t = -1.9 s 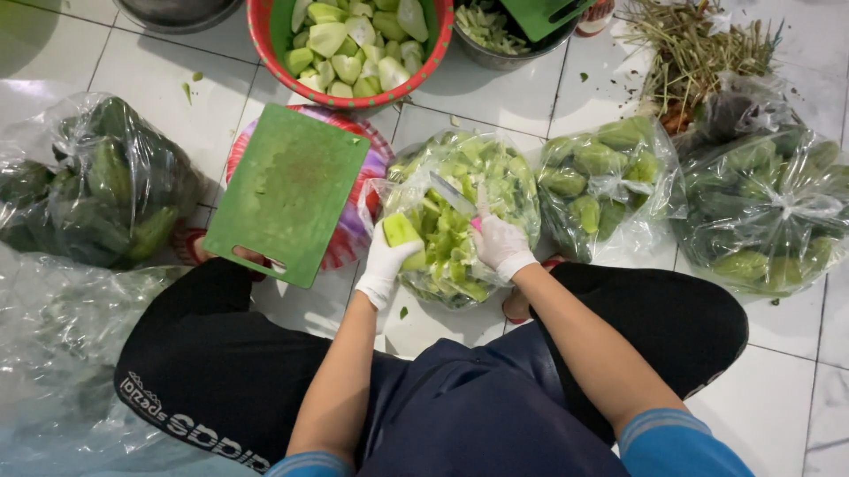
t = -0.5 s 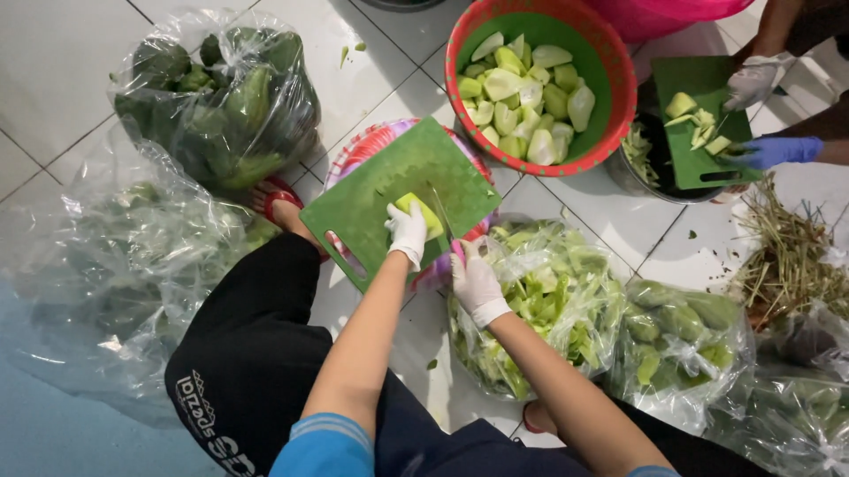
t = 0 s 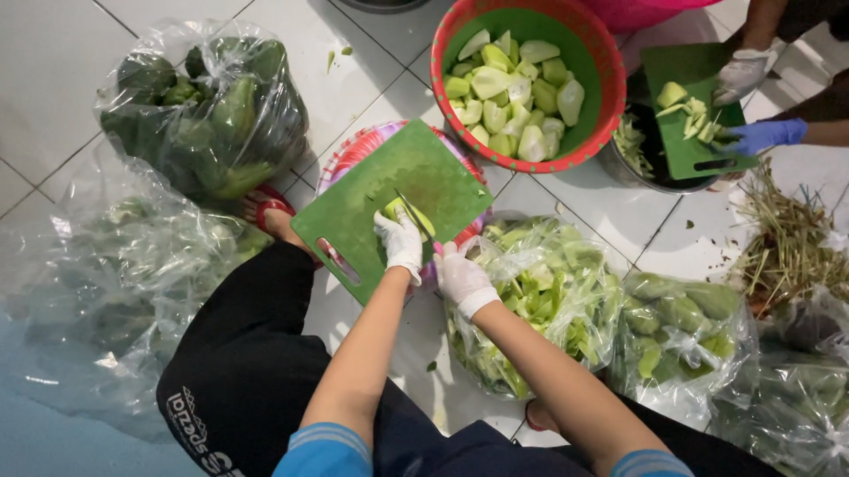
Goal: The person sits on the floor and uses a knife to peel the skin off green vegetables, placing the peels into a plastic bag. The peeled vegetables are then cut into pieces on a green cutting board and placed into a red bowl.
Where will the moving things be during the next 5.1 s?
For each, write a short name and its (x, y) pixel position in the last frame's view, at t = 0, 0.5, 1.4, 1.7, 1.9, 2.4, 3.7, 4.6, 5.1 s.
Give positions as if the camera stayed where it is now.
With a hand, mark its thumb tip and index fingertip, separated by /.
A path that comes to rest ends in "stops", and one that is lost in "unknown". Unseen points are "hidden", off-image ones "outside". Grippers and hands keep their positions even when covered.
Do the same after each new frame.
pink-handled knife: (428, 236) (421, 238) (415, 241) (413, 242) (418, 239) (418, 237) (606, 329) (593, 298) (593, 304)
peeled chayote half: (398, 216) (401, 217) (388, 204) (393, 222) (401, 222) (402, 217) (498, 285) (495, 271) (509, 274)
peeled chayote half: (418, 217) (415, 217) (401, 201) (407, 215) (413, 214) (413, 208) (439, 192) stops
left hand: (396, 206)/(380, 210) (396, 206)/(386, 217) (407, 202)/(376, 200) (370, 157)/(340, 151) (399, 151)/(385, 129) (376, 160)/(347, 143) (504, 285)/(498, 273) (505, 258)/(499, 247) (513, 253)/(506, 252)
right hand: (433, 259)/(445, 257) (425, 258)/(439, 250) (417, 241)/(418, 228) (415, 250)/(423, 246) (419, 249)/(427, 243) (423, 249)/(432, 231) (615, 341)/(616, 339) (594, 320)/(590, 322) (597, 323)/(594, 324)

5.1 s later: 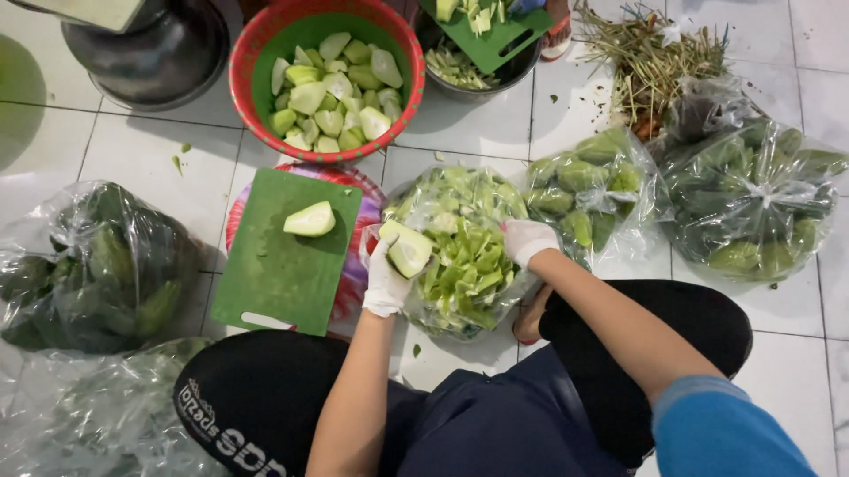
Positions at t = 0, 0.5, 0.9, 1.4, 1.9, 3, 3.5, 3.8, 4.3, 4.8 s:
pink-handled knife: (496, 224) (473, 245) (480, 207) (484, 245) (478, 245) (452, 294) (477, 302) (470, 297) (454, 283) (477, 268)
peeled chayote half: (406, 248) (396, 247) (388, 248) (411, 248) (446, 271) (397, 248) (395, 240) (395, 245) (409, 245) (431, 233)
left hand: (392, 230)/(396, 230) (381, 229)/(371, 223) (374, 229)/(379, 229) (381, 225)/(394, 226) (422, 246)/(429, 238) (402, 247)/(398, 241) (366, 223)/(375, 206) (369, 232)/(383, 222) (382, 225)/(381, 221) (416, 212)/(422, 210)
right hand: (507, 238)/(510, 239) (476, 253)/(480, 250) (492, 224)/(493, 225) (481, 267)/(493, 258) (470, 265)/(491, 253) (476, 329)/(459, 301) (496, 322)/(471, 299) (481, 319)/(465, 308) (470, 295)/(453, 271) (491, 285)/(475, 262)

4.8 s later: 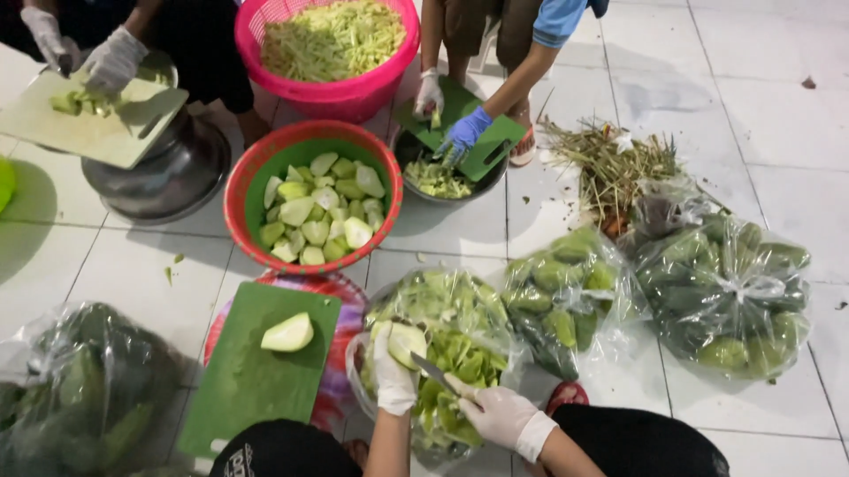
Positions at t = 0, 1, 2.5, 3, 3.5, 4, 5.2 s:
pink-handled knife: (447, 383) hidden (435, 432) (450, 424) (455, 419) (439, 407) (453, 383)
peeled chayote half: (402, 344) (416, 351) (383, 370) (403, 364) (414, 354) (407, 356) (421, 373)
left hand: (386, 324)/(393, 321) (387, 306)/(400, 305) (364, 346)/(367, 350) (383, 334)/(393, 340) (405, 327)/(408, 324) (388, 327)/(393, 335) (407, 339)/(408, 336)

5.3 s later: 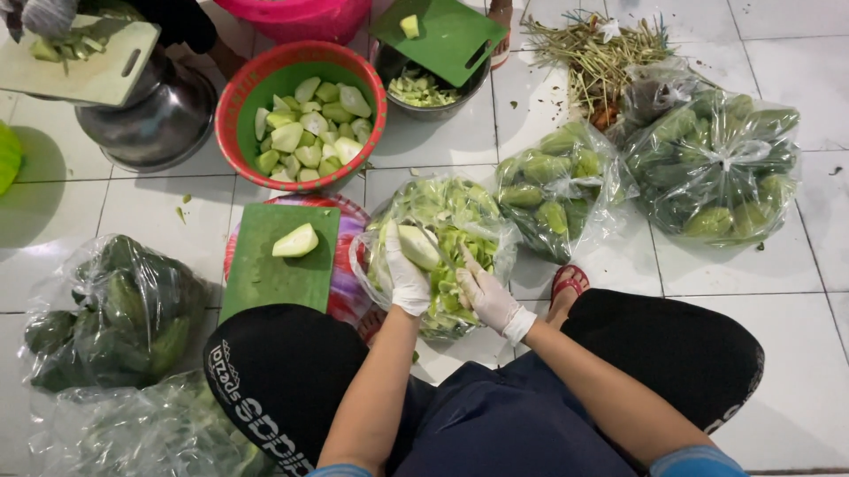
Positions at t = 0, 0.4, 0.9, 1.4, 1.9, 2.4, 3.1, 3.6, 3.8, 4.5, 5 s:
pink-handled knife: (452, 264) (439, 271) (447, 294) (442, 288) (432, 285) (440, 272) (467, 272) (477, 265) (476, 262) (492, 259) (487, 252)
peeled chayote half: (417, 245) (398, 236) (389, 232) (387, 232) (384, 238) (396, 237) (399, 247) (401, 245) (401, 245) (391, 239) (389, 237)
left hand: (392, 216)/(404, 219) (363, 216)/(385, 216) (361, 215)/(381, 216) (364, 214)/(380, 215) (365, 215)/(378, 215) (373, 207)/(381, 215) (402, 232)/(396, 225) (418, 245)/(415, 239) (420, 240)/(413, 236) (406, 237)/(405, 231) (406, 235)/(402, 229)
right hand: (460, 276)/(456, 248) (452, 289)/(439, 268) (453, 299)/(437, 283) (452, 302)/(437, 284) (441, 312)/(433, 285) (439, 303)/(463, 306) (472, 293)/(469, 258) (490, 283)/(473, 230) (481, 293)/(491, 261) outside outside/(847, 64)

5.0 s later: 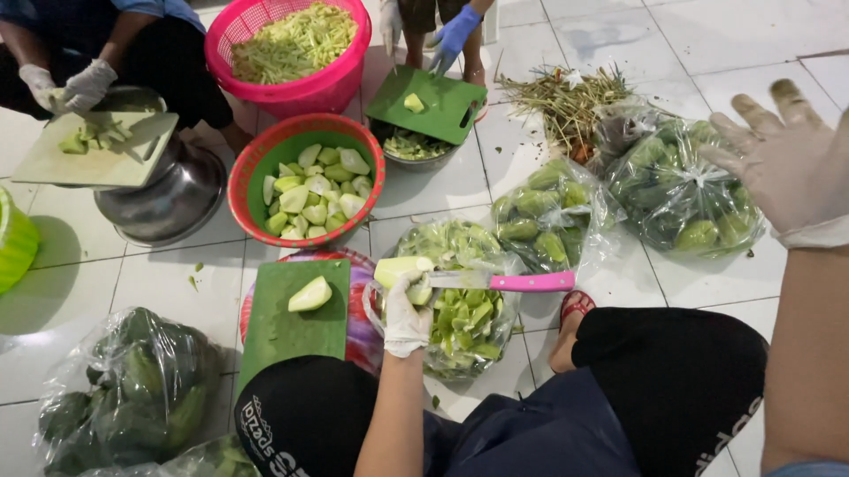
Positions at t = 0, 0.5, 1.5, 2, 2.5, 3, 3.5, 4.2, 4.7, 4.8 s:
pink-handled knife: (497, 281) (500, 283) (467, 300) (471, 303) (464, 302) (440, 322) (453, 328) (454, 322) stops
peeled chayote half: (403, 277) (406, 278) (418, 279) (430, 283) (429, 286) (414, 315) (428, 315) (426, 310) stops
left hand: (419, 272)/(415, 268) (421, 275)/(419, 270) (417, 284)/(413, 285) (411, 261)/(420, 266) (406, 262)/(422, 272) (377, 287)/(394, 296) (383, 292)/(401, 301) (397, 283)/(415, 296) stops
right hand: outside/(772, 84) (763, 25)/outside (484, 316)/(467, 294) (483, 320)/(467, 294) (480, 321)/(471, 302) (453, 334)/(439, 316) (466, 344)/(455, 326) (465, 338)/(456, 320) stops

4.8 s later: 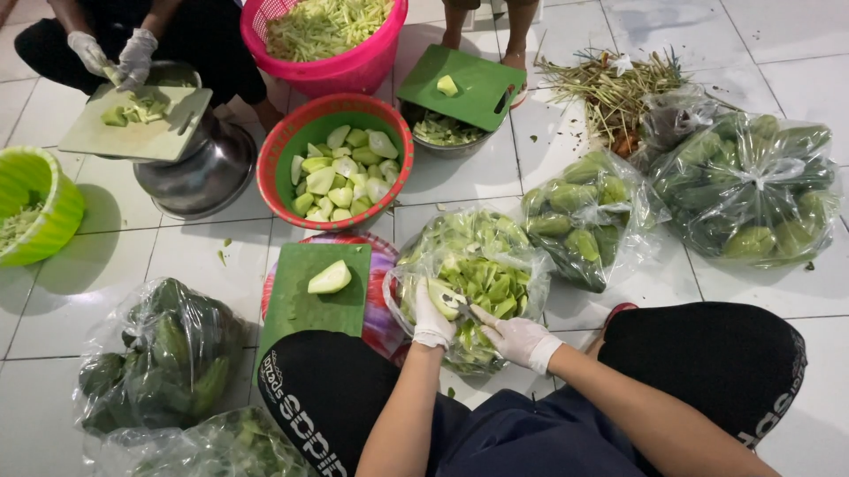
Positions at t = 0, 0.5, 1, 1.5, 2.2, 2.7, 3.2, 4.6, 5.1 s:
pink-handled knife: (471, 313) (470, 311) (470, 310) (470, 310) (473, 304) (498, 296) (484, 292) (481, 279) (508, 270)
peeled chayote half: (443, 298) (442, 298) (442, 297) (445, 296) (444, 277) (475, 278) (459, 273) (407, 282) (329, 168)
left hand: (419, 269)/(438, 285) (420, 271)/(439, 287) (422, 270)/(442, 280) (416, 267)/(439, 265) (415, 256)/(446, 258) (464, 252)/(464, 255) (440, 259)/(441, 254) (403, 264)/(425, 258) (333, 196)/(312, 207)
right hand: (481, 329)/(472, 310) (481, 328)/(471, 310) (481, 329)/(471, 309) (482, 323)/(473, 297) (478, 314)/(479, 283) (474, 303)/(488, 277) (480, 292)/(481, 271) (493, 284)/(488, 276) (508, 277)/(506, 278)

